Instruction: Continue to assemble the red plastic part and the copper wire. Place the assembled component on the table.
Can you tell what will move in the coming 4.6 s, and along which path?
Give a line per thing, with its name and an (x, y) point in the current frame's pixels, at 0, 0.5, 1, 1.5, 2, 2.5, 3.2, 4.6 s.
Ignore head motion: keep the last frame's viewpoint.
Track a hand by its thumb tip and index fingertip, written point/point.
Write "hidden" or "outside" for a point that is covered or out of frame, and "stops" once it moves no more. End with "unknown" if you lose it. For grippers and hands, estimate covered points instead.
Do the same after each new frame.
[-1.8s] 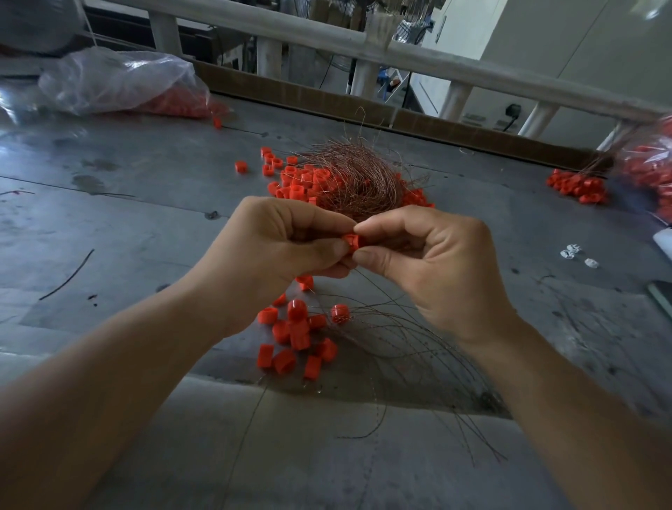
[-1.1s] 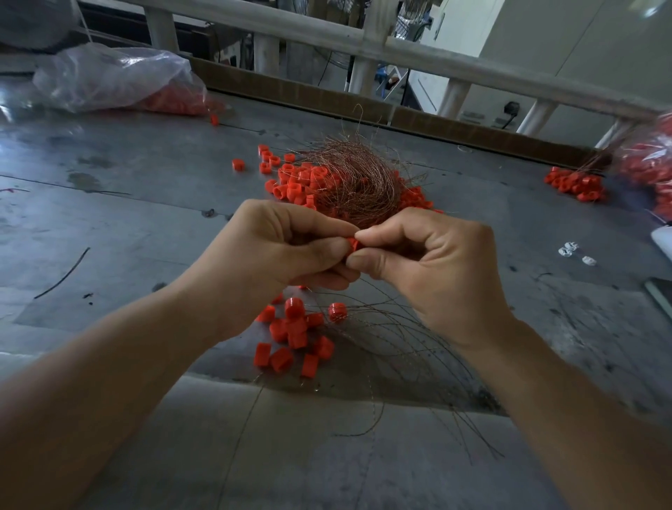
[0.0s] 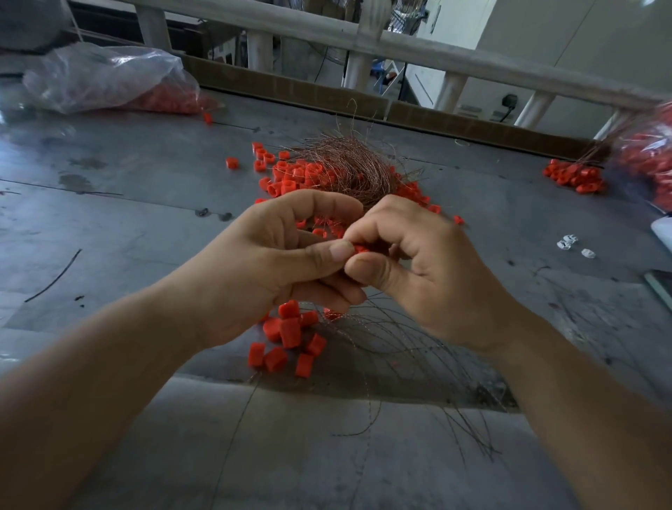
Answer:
red plastic cap: (360, 250) (349, 267) (341, 238) (304, 217) (308, 313) stops
thin copper wire: hidden hidden hidden (375, 259) (389, 344) (391, 344) hidden hidden
red plastic cap: hidden hidden hidden hidden hidden (288, 222) (312, 223) (317, 221)
left hand: (360, 256)/(371, 216) (371, 282)/(381, 184) (341, 226)/(356, 173) (302, 196)/(331, 169) (276, 218)/(281, 191) (286, 222)/(290, 212) (322, 236)/(333, 216) (333, 245)/(342, 209)
right hand: (334, 256)/(327, 247) (341, 274)/(333, 274) (326, 264)/(328, 221) (350, 246)/(355, 252) (326, 298)/(331, 301) (334, 277)/(338, 282) (354, 237)/(351, 198) (381, 203)/(373, 185)

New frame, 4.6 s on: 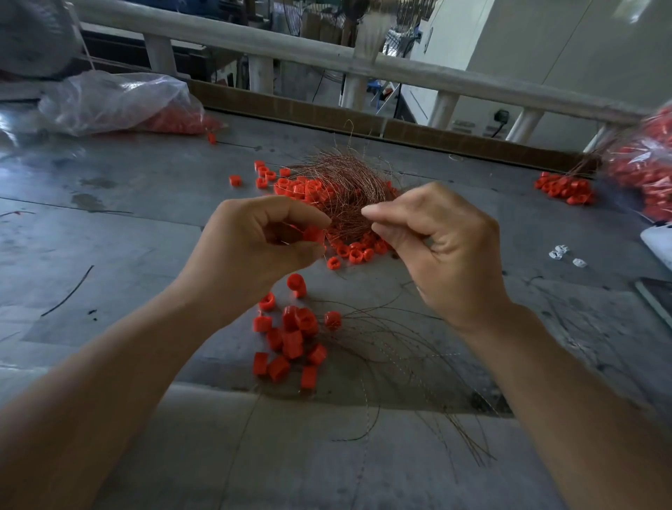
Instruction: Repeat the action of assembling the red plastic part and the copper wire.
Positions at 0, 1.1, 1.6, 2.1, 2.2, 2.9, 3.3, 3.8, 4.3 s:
red plastic cap: (313, 234) (333, 233) (335, 239) (344, 236) (345, 237) (341, 238) (338, 232) (343, 236) (341, 241)
thin copper wire: (373, 223) (353, 240) (352, 244) (360, 243) (360, 244) (357, 245) (356, 242) (361, 250) (368, 287)
left hand: (328, 256)/(336, 223) (338, 259)/(346, 221) (344, 266)/(348, 230) (334, 253)/(358, 212) (335, 255)/(357, 211) (325, 254)/(352, 213) (323, 254)/(351, 221) (325, 261)/(355, 233) (328, 259)/(357, 235)
right hand: (372, 217)/(365, 200) (348, 239)/(366, 222) (345, 245)/(368, 228) (354, 242)/(377, 227) (355, 241)/(379, 226) (353, 244)/(377, 227) (352, 241)/(377, 225) (338, 260)/(369, 239) (420, 215)/(424, 224)

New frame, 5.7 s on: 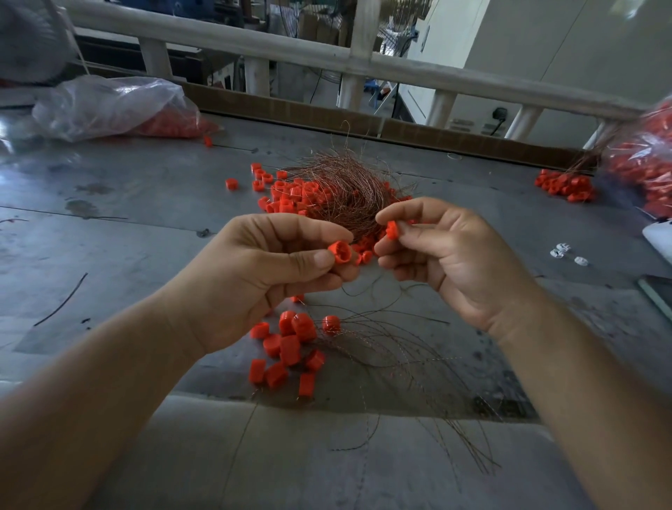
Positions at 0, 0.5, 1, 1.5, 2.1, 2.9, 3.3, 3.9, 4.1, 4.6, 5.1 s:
red plastic cap: (339, 251) (340, 254) (333, 254) (336, 258) (345, 272) (343, 275) (337, 267) (294, 240) (303, 327) stops
thin copper wire: (370, 289) (370, 298) (363, 303) (363, 308) hidden hidden hidden (357, 255) (372, 321) (377, 350) (377, 350)
small red plastic insert: (392, 229) (369, 234) (342, 253) (340, 258) hidden hidden hidden hidden hidden hidden hidden
left hand: (328, 269)/(357, 248) (330, 271)/(358, 248) (329, 273)/(349, 255) (332, 277)/(356, 258) (335, 290)/(354, 247) (366, 306)/(364, 206) (345, 258)/(361, 205) (288, 230)/(316, 192) (273, 227)/(289, 209) (298, 250)/(301, 222) (287, 251)/(295, 239)
right hand: (385, 224)/(376, 220) (357, 240)/(351, 226) (332, 265)/(329, 233) (331, 265)/(333, 227) (330, 292)/(315, 256) (329, 280)/(323, 275) (314, 301)/(312, 227) (351, 257)/(353, 263) (337, 292)/(333, 298) (338, 299)/(337, 304) (358, 275)/(360, 284)

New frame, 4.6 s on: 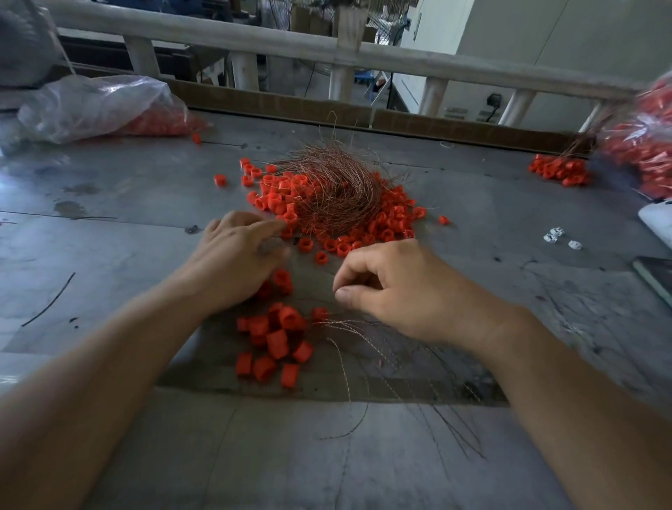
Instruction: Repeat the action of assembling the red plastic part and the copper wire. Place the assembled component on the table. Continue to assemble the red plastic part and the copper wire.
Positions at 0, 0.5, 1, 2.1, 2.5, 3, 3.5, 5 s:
red plastic cap: hidden hidden hidden (281, 233) (282, 235) (284, 236) (287, 230) (307, 232)
thin copper wire: hidden hidden hidden hidden hidden (378, 228) (378, 197) (337, 232)
left hand: (287, 243)/(290, 215) (276, 244)/(284, 233) (276, 246)/(281, 235) (289, 236)/(301, 223) (292, 239)/(303, 227) (292, 241)/(303, 229) (295, 245)/(313, 233) (317, 259)/(328, 217)
right hand: (326, 290)/(325, 295) (346, 266)/(348, 274) (362, 252)/(366, 263) (362, 234)/(360, 206) (357, 246)/(358, 204) (377, 221)/(372, 213) (381, 193)/(371, 167) (339, 229)/(336, 230)

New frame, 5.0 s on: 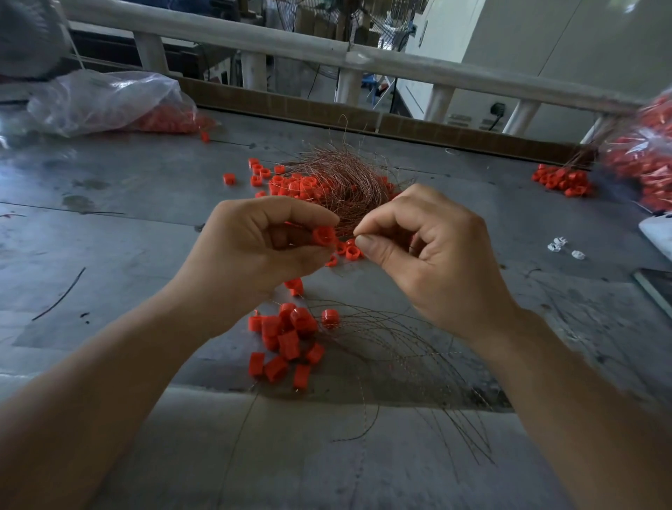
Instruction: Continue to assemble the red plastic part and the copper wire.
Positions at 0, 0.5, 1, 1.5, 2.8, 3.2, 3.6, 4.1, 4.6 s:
red plastic cap: (324, 236) (330, 236) (338, 232) (333, 229) (336, 239) (336, 244) stops
thin copper wire: (352, 237) (347, 243) (354, 237) (351, 235) (376, 293) stops
small red plastic insert: hidden hidden hidden hidden (418, 241) (391, 230) (379, 241) (376, 257) (387, 242)
left hand: (334, 263)/(345, 222) (335, 268)/(339, 229) (331, 248)/(348, 207) (320, 256)/(344, 228) (323, 260)/(347, 240) (327, 263)/(348, 245) (329, 265)/(348, 247) (335, 271)/(348, 246) (329, 265)/(348, 247)
right hand: (354, 233)/(351, 234) (346, 244)/(344, 246) (353, 239)/(351, 240) (347, 239)/(351, 232) (425, 234)/(420, 246) (395, 223)/(379, 228) (383, 233)/(373, 243) (379, 242)/(383, 268) (382, 240)/(370, 235)

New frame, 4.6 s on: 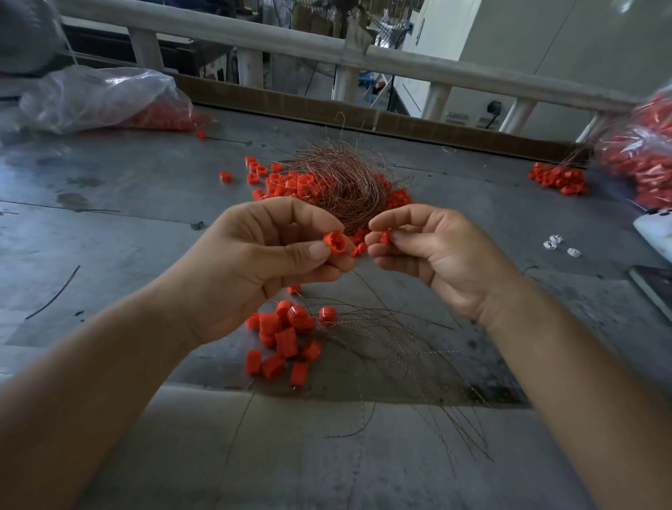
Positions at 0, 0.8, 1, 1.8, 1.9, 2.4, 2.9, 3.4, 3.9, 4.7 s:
red plastic cap: (335, 242) (334, 245) (330, 243) (328, 248) (332, 252) (334, 255) (341, 259) (340, 265) (338, 271) (299, 235)
thin copper wire: (373, 292) (370, 293) (365, 293) (361, 297) (361, 299) (364, 302) (365, 312) hidden hidden (350, 244)
small red plastic insert: (385, 238) (370, 223) (346, 237) (337, 247) (339, 251) (339, 255) hidden hidden hidden hidden
left hand: (327, 260)/(347, 242) (325, 262)/(348, 248) (325, 257)/(349, 239) (327, 265)/(346, 251) (328, 266)/(344, 256) (327, 269)/(348, 248) (338, 285)/(355, 255) (372, 276)/(366, 213) (356, 290)/(365, 199) (321, 226)/(334, 186)
right hand: (380, 236)/(368, 230) (369, 237)/(355, 222) (337, 253)/(335, 225) (323, 265)/(326, 244) (322, 267)/(326, 247) (324, 268)/(330, 246) (332, 275)/(331, 237) (320, 277)/(328, 278) (328, 286)/(324, 284) (339, 250)/(341, 253)

